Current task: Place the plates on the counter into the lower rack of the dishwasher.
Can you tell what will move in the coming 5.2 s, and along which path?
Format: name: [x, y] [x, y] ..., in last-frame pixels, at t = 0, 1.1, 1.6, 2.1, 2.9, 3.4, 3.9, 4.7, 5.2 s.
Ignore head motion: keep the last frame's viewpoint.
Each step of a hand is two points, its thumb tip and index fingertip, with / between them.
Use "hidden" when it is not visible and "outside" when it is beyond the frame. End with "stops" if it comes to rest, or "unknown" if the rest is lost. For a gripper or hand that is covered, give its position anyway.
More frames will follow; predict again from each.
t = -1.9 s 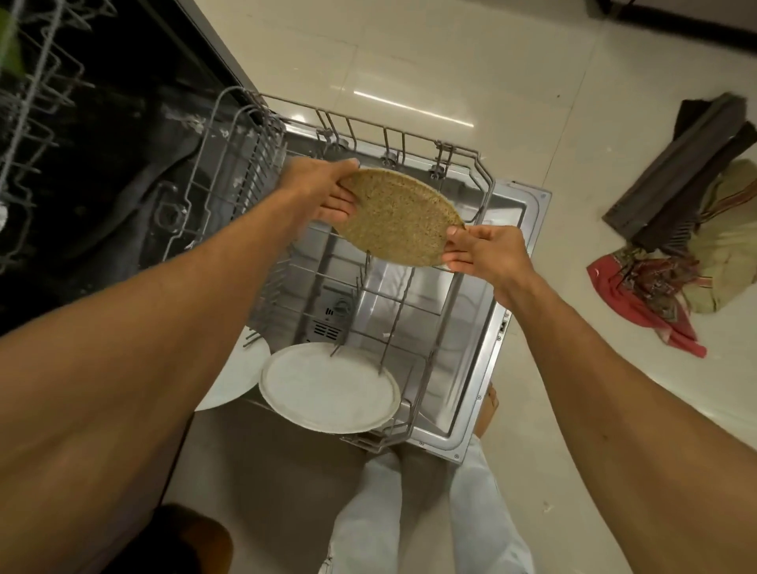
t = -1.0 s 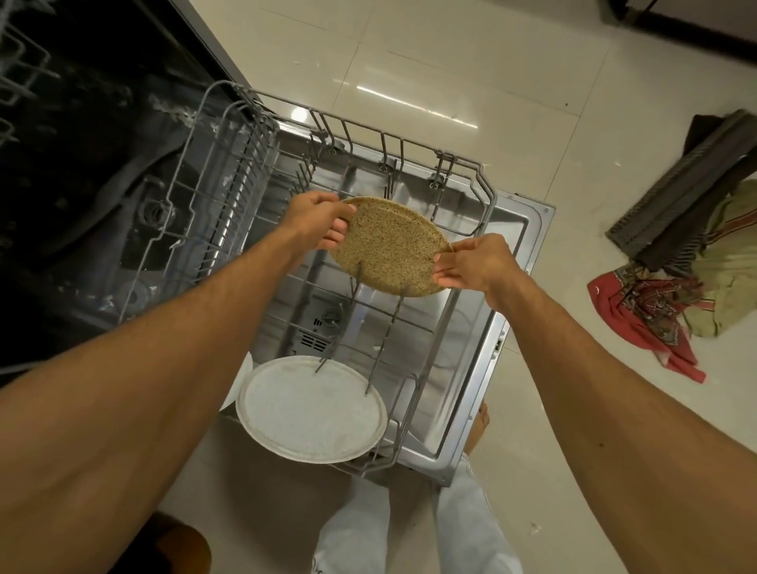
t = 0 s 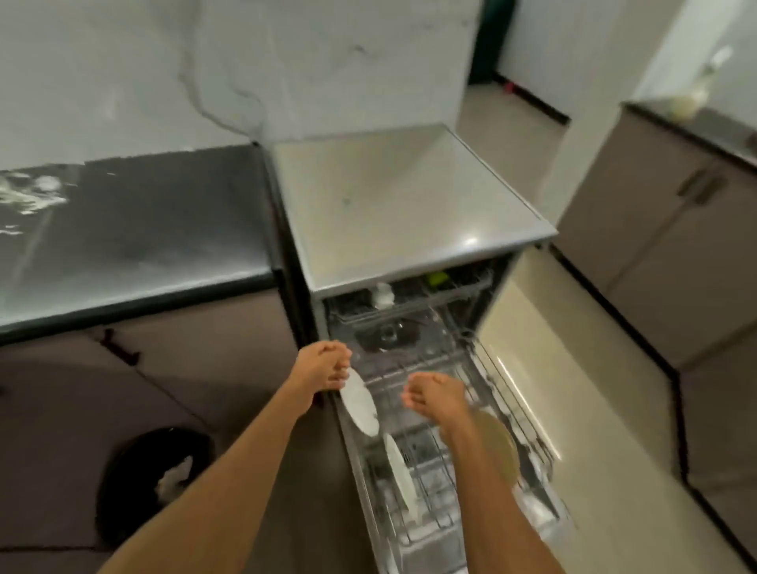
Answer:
dark grey speckled plate: hidden outside outside outside outside outside [63, 291] [330, 356] [467, 340]
left hand: [348, 356]/[349, 355] outside outside outside outside outside outside [275, 344]/[278, 331] [406, 321]/[411, 306]
right hand: [414, 392]/[409, 393] outside outside outside outside outside [146, 307]/[156, 292] [378, 413]/[404, 397] [505, 401]/[520, 392]

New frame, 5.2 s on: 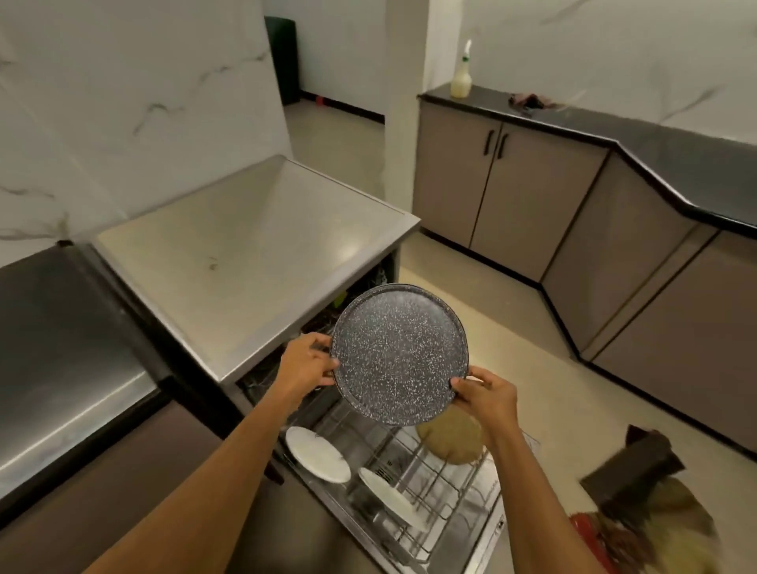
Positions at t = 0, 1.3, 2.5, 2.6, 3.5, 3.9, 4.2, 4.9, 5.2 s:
dark grey speckled plate: [399, 354] [391, 372] [401, 365] [402, 363] [395, 368] stops
left hand: [335, 364]/[333, 347] [367, 351]/[369, 352] [382, 341]/[381, 347] [383, 337]/[382, 344] [385, 343]/[384, 348] [389, 357]/[387, 359] [391, 396]/[391, 399] [404, 473]/[404, 477] [445, 513]/[448, 518]
right hand: [453, 389]/[460, 374] [426, 400]/[419, 393] [422, 383]/[420, 384] [422, 382]/[421, 383] [412, 388]/[410, 391] [416, 394]/[412, 396] [425, 431]/[422, 433] [453, 481]/[455, 496] [466, 473]/[472, 483]

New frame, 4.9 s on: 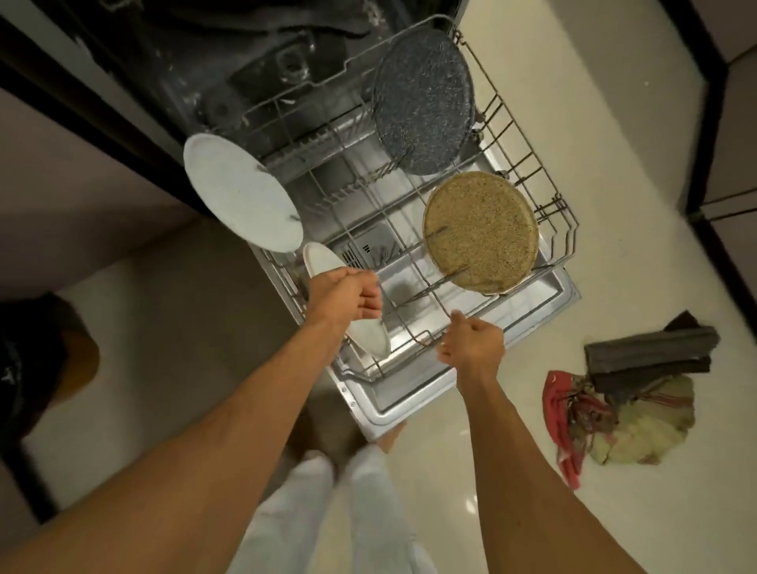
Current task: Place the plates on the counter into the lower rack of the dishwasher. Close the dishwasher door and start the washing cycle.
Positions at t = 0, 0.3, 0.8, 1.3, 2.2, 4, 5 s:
lower wire dishwasher rack: [378, 195] [378, 195] [392, 198] [344, 123] [300, 49] hidden hidden
left hand: [379, 279]/[378, 284] [424, 353]/[427, 361] [426, 336]/[428, 338] [367, 261]/[373, 258] [291, 129]/[292, 121] [455, 384]/[459, 389] unknown
right hand: [454, 313]/[448, 333] [478, 306]/[477, 319] [467, 291]/[490, 279] [415, 206]/[422, 221] [354, 107]/[348, 87] [490, 344]/[485, 354] unknown

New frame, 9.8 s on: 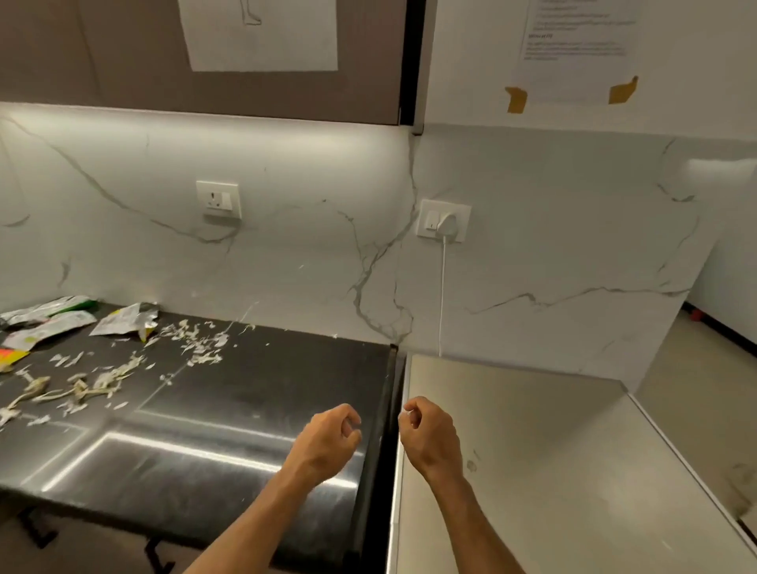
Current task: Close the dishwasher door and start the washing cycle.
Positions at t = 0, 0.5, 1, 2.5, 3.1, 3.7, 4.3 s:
left hand: [356, 430]/[360, 427] [404, 304]/[401, 289] [418, 255]/[424, 222] [415, 347]/[419, 313] [403, 563]/[419, 501] outside outside
right hand: [401, 411]/[402, 415] [430, 302]/[436, 292] [449, 256]/[458, 236] [450, 352]/[451, 328] outside/[474, 532] outside outside

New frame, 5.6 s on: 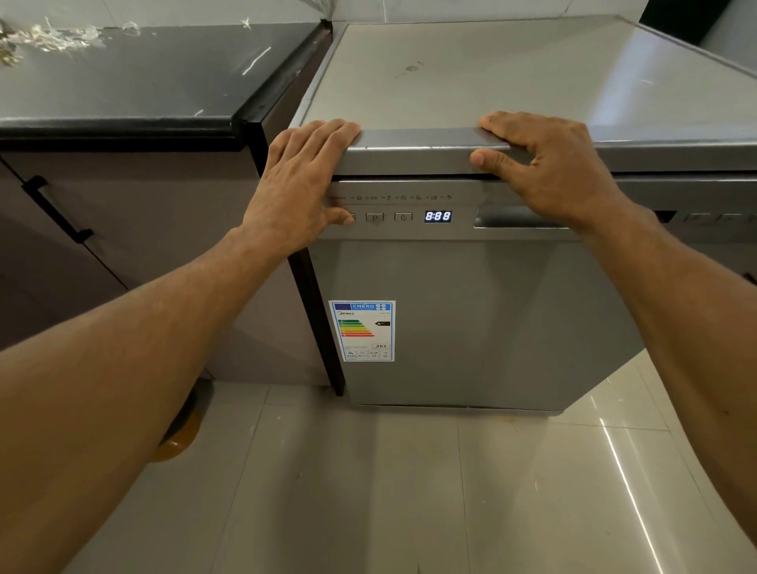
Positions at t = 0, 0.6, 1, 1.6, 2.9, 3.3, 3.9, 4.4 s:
left hand: [356, 221]/[353, 125] [388, 220]/[354, 125] [387, 217]/[352, 126] [390, 215]/[355, 132] [414, 212]/[352, 127] [412, 211]/[352, 128] [412, 215]/[353, 131] [403, 225]/[351, 131]
right hand: [477, 150]/[485, 118] [475, 151]/[484, 120] [476, 149]/[484, 118] [476, 149]/[484, 118] [477, 149]/[482, 119] [477, 150]/[486, 116] [480, 149]/[485, 119] [468, 190]/[488, 120]

